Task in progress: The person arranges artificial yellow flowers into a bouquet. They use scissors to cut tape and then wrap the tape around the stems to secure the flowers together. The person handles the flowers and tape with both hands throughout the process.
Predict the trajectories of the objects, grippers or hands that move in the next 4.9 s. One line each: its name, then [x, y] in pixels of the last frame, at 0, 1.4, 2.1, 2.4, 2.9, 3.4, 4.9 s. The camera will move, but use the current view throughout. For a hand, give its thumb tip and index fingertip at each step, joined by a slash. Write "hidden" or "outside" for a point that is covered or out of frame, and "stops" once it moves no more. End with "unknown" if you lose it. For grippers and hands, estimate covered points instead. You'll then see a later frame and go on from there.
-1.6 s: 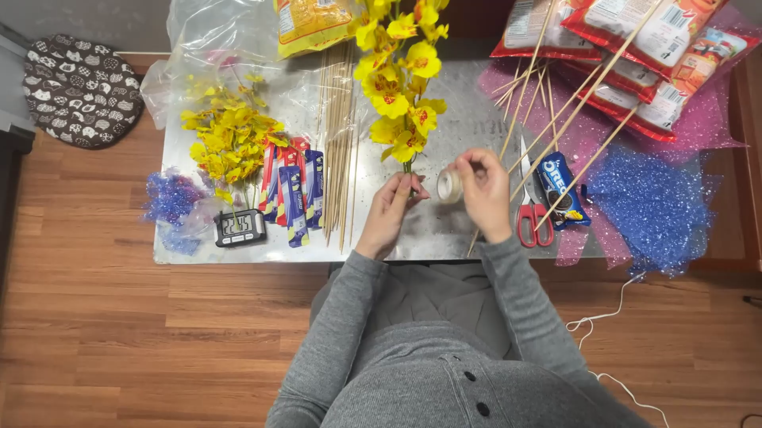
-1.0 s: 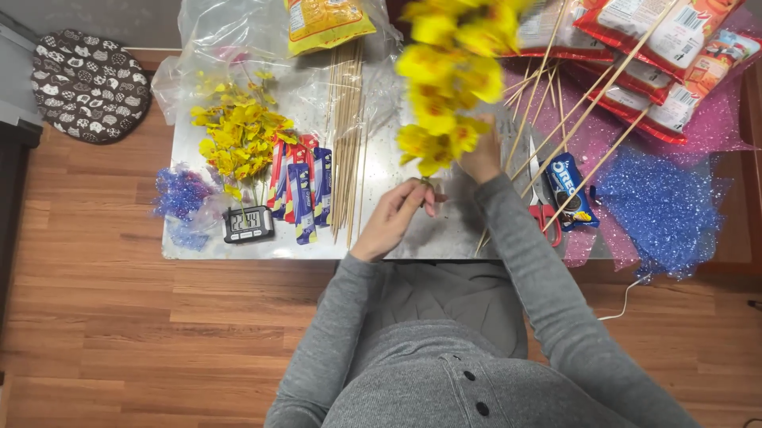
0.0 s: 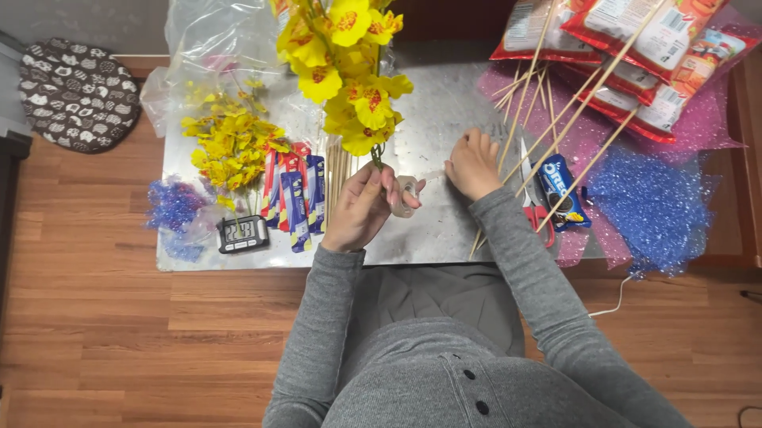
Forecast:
bunch of yellow artificial flowers: [355, 78] [481, 81] [350, 76] [322, 81] [314, 81] [323, 76] [326, 81]
roll of clear tape: [404, 196] [474, 206] [389, 193] [368, 192] [361, 191] [366, 190] [377, 192]
red-handled scissors: [531, 200] [523, 253] [519, 225] [480, 251] [456, 200] [454, 199] [448, 156]
left hand: [373, 171]/[386, 187] [460, 175]/[468, 191] [367, 167]/[379, 177] [347, 171]/[359, 178] [340, 170]/[352, 176] [348, 169]/[358, 174] [348, 159]/[364, 174]
right hand: [451, 165]/[459, 160] [520, 296]/[518, 280] [554, 253]/[557, 236] [501, 273]/[523, 265] [494, 227]/[501, 196] [500, 222]/[504, 195] [453, 175]/[470, 164]

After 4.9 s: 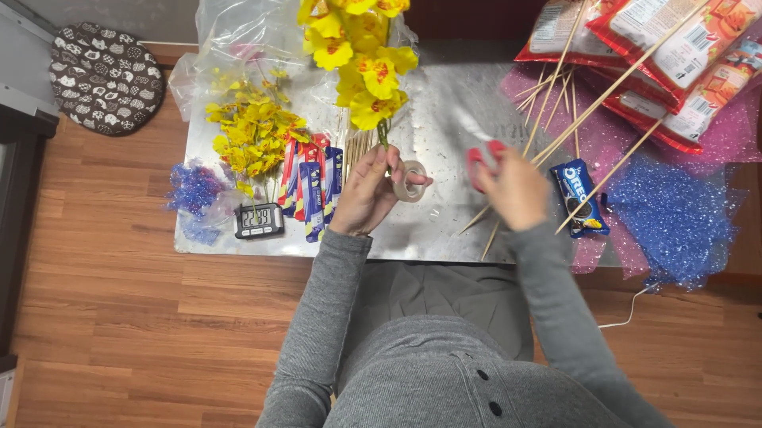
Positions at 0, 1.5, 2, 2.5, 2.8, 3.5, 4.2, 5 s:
bunch of yellow artificial flowers: [364, 67] [365, 52] [388, 55] [408, 58] [428, 60] [440, 64] [458, 70] [463, 77]
roll of clear tape: [410, 181] [459, 152] [455, 147] [455, 147] hidden hidden hidden hidden
red-handled scissors: [480, 149] [414, 134] stops
left hand: [380, 147]/[395, 163] [381, 140]/[396, 160] [397, 149]/[410, 167] [405, 155]/[419, 165] [418, 161]/[434, 170] [425, 163]/[444, 170] [434, 170]/[452, 176] [433, 180]/[448, 196]
right hand: [479, 170]/[497, 160] [443, 165]/[463, 136] [449, 179]/[444, 181] [454, 161]/[451, 157] [428, 161]/[429, 154] [434, 164]/[436, 156] [432, 168]/[442, 163] [432, 177]/[435, 184]

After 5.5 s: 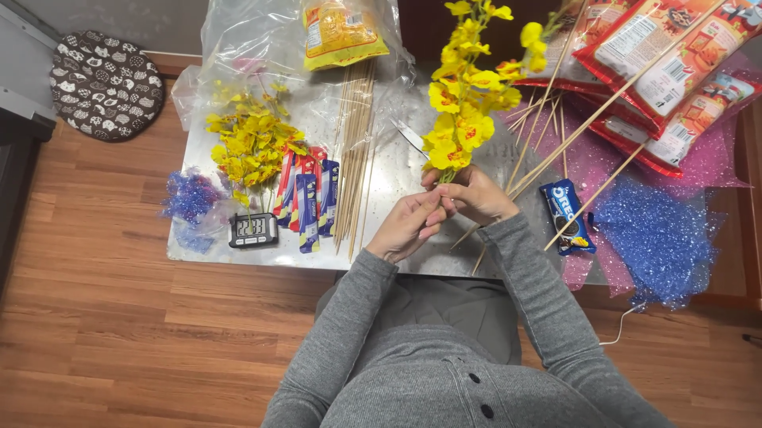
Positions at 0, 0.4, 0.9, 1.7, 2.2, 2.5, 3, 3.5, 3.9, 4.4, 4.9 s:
bunch of yellow artificial flowers: [467, 95] [474, 98] [476, 92] [479, 89] [470, 87] [465, 87] [468, 83] [484, 86] [482, 82] [489, 82] [495, 80]
left hand: [438, 191]/[451, 206] [437, 189]/[453, 204] [430, 187]/[453, 199] [425, 181]/[435, 205] [421, 181]/[436, 202] [426, 194]/[433, 190] [427, 195]/[448, 199] [429, 191]/[448, 201] [429, 194]/[443, 200] [434, 193]/[448, 212] [437, 190]/[452, 202]
right hand: [434, 188]/[431, 184] [440, 189]/[436, 190] [430, 187]/[440, 183] [435, 184]/[440, 182] [429, 175]/[437, 182] [426, 175]/[434, 181] [435, 176]/[438, 183] [435, 178]/[440, 183] [425, 178]/[436, 184] [440, 186]/[440, 189] [431, 171]/[440, 180]

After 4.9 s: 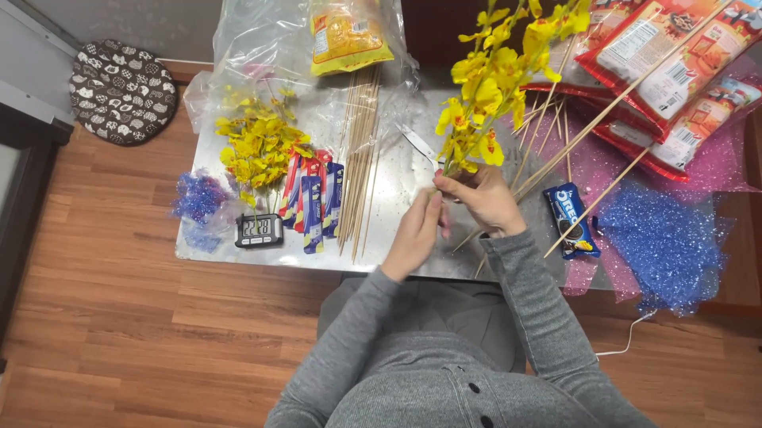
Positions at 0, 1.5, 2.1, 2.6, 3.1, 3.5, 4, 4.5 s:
bunch of yellow artificial flowers: [493, 86] [484, 91] [476, 87] [482, 98] [481, 95] [495, 96] [490, 97] [480, 95]
left hand: [436, 194]/[452, 206] [432, 190]/[435, 211] [428, 191]/[442, 215] [428, 198]/[424, 219] [424, 197]/[436, 216] [422, 192]/[427, 217] [422, 194]/[438, 200] [422, 196]/[434, 211]
right hand: [430, 175]/[439, 184] [434, 184]/[441, 190] [433, 183]/[440, 187] [432, 195]/[445, 202] [427, 189]/[440, 195] [428, 188]/[437, 194] [428, 188]/[439, 192] [425, 203]/[432, 200]

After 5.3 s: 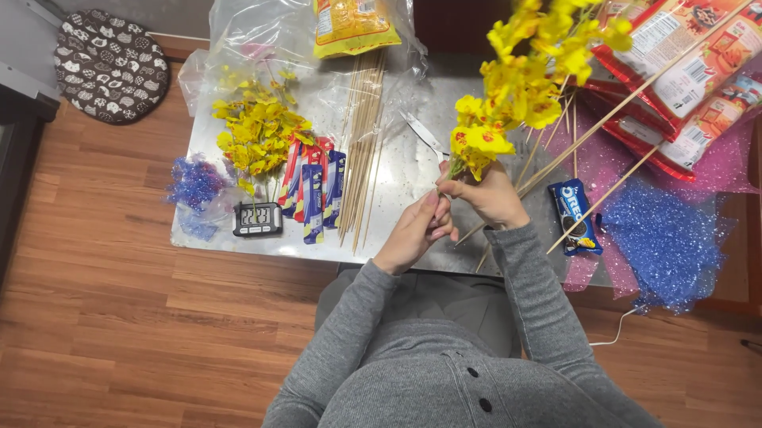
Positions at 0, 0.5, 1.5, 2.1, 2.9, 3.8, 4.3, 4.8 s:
bunch of yellow artificial flowers: [512, 93] [508, 90] [494, 85] [495, 88] [497, 88] [481, 91] [469, 91] [466, 91]
left hand: [432, 189]/[440, 216] [431, 189]/[437, 219] [428, 188]/[445, 195] [427, 187]/[436, 210] [431, 189]/[445, 211] [433, 195]/[450, 205] [430, 198]/[443, 211] [420, 184]/[447, 195]
right hand: [434, 185]/[444, 176] [442, 190]/[456, 191] [434, 182]/[442, 186] [433, 182]/[441, 185] [438, 191]/[448, 190] [435, 190]/[442, 187] [441, 198]/[444, 191] [438, 191]/[442, 186]

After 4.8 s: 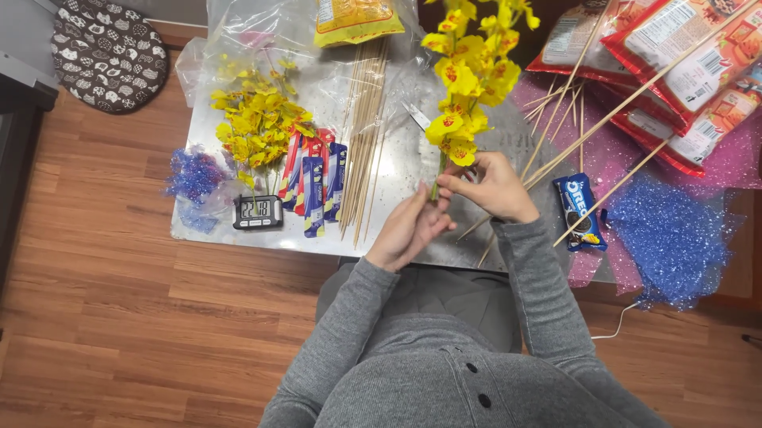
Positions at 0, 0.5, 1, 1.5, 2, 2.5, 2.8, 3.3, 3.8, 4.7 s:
bunch of yellow artificial flowers: [469, 83] [474, 79] [456, 80] [459, 81] [468, 85] [475, 86] [484, 80] [451, 81] [458, 88] [472, 83]
left hand: [421, 179]/[448, 190] [421, 178]/[438, 195] [422, 178]/[436, 196] [423, 182]/[434, 200] [430, 185]/[425, 205] [422, 187]/[435, 192] [416, 183]/[435, 201] [421, 185]/[434, 203] [430, 192]/[429, 213] [432, 188]/[447, 208]
right hand: [439, 185]/[443, 180] [427, 183]/[435, 175] [436, 181]/[440, 172] [438, 183]/[441, 175] [439, 189]/[439, 181] [431, 181]/[440, 179] [424, 182]/[434, 179] [435, 184]/[436, 174] [436, 191]/[442, 185] [434, 181]/[443, 182]

